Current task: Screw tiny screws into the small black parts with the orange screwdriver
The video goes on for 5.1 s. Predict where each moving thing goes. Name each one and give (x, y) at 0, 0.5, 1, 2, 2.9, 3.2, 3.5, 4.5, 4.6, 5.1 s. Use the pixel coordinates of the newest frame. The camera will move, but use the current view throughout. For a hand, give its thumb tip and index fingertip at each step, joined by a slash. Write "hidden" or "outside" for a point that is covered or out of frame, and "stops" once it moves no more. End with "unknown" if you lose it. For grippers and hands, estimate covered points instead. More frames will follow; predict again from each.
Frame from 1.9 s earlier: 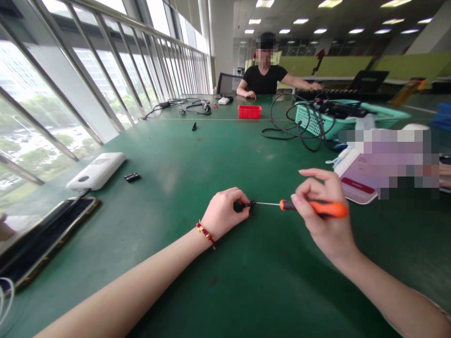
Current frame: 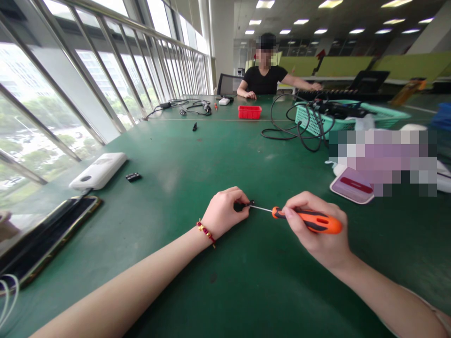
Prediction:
orange screwdriver: (300, 217) (296, 213) (291, 204) (293, 219) (303, 213) (275, 195) (260, 198) (261, 197) stops
left hand: (246, 208)/(248, 209) (245, 209)/(247, 209) (245, 209)/(247, 209) (244, 207)/(246, 207) (240, 202)/(241, 201) (244, 201)/(245, 201) stops
right hand: (284, 210)/(290, 220) (281, 212)/(287, 203) (282, 215)/(292, 187) (276, 216)/(281, 196) (285, 205)/(280, 209) (264, 201)/(260, 196) (252, 204)/(249, 200) stops

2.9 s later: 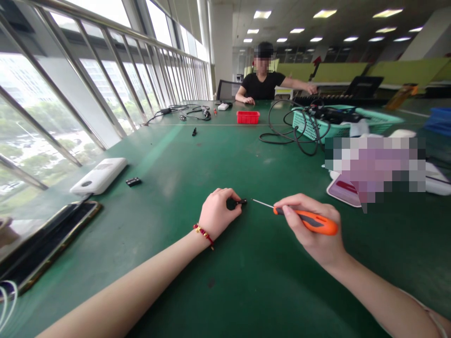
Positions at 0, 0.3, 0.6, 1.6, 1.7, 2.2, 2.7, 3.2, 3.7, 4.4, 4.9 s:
orange screwdriver: (299, 216) (272, 198) (258, 201) (259, 201) (260, 200) (261, 200) (274, 193) (271, 195) (268, 199) stops
small black part: (241, 202) (245, 204) (245, 204) (247, 204) (246, 203) (246, 203) (248, 208) (193, 196) (162, 199) (163, 198) (166, 198)
left hand: (238, 206)/(240, 204) (243, 205)/(244, 205) (243, 207)/(244, 206) (244, 205)/(245, 205) (244, 206)/(244, 205) (245, 206)/(246, 205) (246, 212)/(249, 212) (194, 200)/(194, 199) (160, 199)/(157, 197) (164, 201)/(159, 201) (170, 200)/(165, 200)
right hand: (281, 208)/(277, 213) (262, 205)/(258, 199) (250, 207)/(248, 203) (252, 207)/(249, 203) (252, 206)/(249, 203) (253, 206)/(250, 203) (266, 195)/(262, 194) (263, 199)/(259, 198) (261, 201)/(257, 202) stops

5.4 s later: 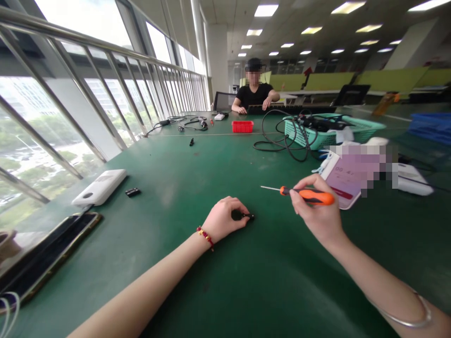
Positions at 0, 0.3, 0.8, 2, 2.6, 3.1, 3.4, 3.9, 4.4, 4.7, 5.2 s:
orange screwdriver: (300, 194) (294, 207) (287, 214) (284, 213) (285, 220) (284, 219) (283, 222) (283, 221) (284, 217) (280, 217) (282, 222)
right hand: (290, 190)/(297, 190) (284, 202)/(290, 208) (275, 211)/(281, 214) (273, 217)/(291, 182) (272, 214)/(276, 203) (272, 214)/(273, 202) (272, 217)/(282, 188) (273, 214)/(280, 190) (273, 213)/(278, 193) (270, 219)/(281, 185) (269, 216)/(279, 187)

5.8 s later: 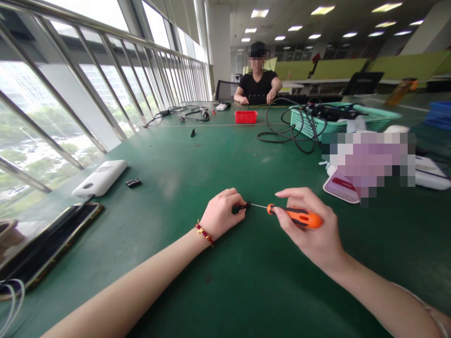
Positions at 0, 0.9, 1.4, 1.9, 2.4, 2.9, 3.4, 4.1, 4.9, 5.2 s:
orange screwdriver: (288, 213) (284, 223) (283, 221) (284, 221) (278, 212) (281, 223) (283, 224) (276, 224) (273, 219) (273, 221)
right hand: (276, 211)/(278, 198) (276, 220)/(278, 224) (274, 219)/(274, 219) (275, 218)/(275, 200) (275, 225)/(283, 191) (270, 227)/(284, 188) (267, 226)/(270, 204) (269, 233)/(282, 191) (267, 228)/(271, 193) (268, 227)/(265, 202)

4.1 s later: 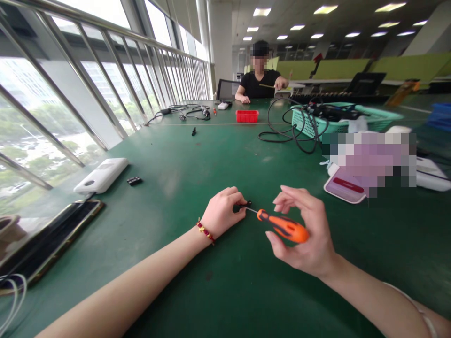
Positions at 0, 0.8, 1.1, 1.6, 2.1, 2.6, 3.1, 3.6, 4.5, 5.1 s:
orange screwdriver: (277, 223) (274, 217) (274, 220) (276, 218) (282, 193) (263, 201) (263, 202) (265, 200) (276, 193) (273, 196)
small black part: (245, 204) (243, 201) (243, 201) (243, 201) (246, 202) (250, 208) (250, 207) (251, 206) (254, 212) (180, 192)
left hand: (242, 210)/(245, 209) (239, 206)/(242, 206) (239, 207)/(242, 206) (239, 206)/(242, 205) (243, 205)/(246, 204) (249, 211)/(251, 210) (249, 210)/(252, 207) (251, 208)/(251, 207) (252, 216)/(254, 217) (180, 197)/(179, 195)
right hand: (270, 232)/(284, 190) (268, 227)/(272, 192) (268, 225)/(266, 201) (269, 226)/(272, 196) (273, 201)/(269, 197) (257, 211)/(255, 206) (257, 209)/(256, 207) (259, 209)/(257, 207) (270, 198)/(267, 197) (268, 201)/(264, 199)

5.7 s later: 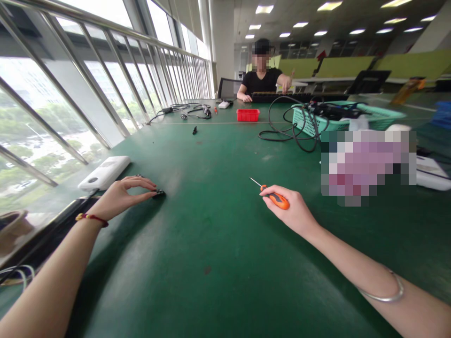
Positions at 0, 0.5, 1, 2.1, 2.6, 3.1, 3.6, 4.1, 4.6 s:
small black part: (159, 193) (158, 193) (158, 193) (158, 192) (184, 195) (256, 209) stops
left hand: (159, 194)/(157, 192) (158, 193)/(155, 192) (156, 196)/(155, 193) (157, 195)/(155, 192) (184, 198)/(184, 198) (255, 213)/(255, 212) (252, 211)/(254, 211) stops
right hand: (266, 200)/(262, 199) (265, 201)/(261, 199) (265, 202)/(261, 200) (265, 202)/(261, 200) (264, 202)/(259, 200) (263, 210)/(259, 205) (260, 210)/(257, 210) stops

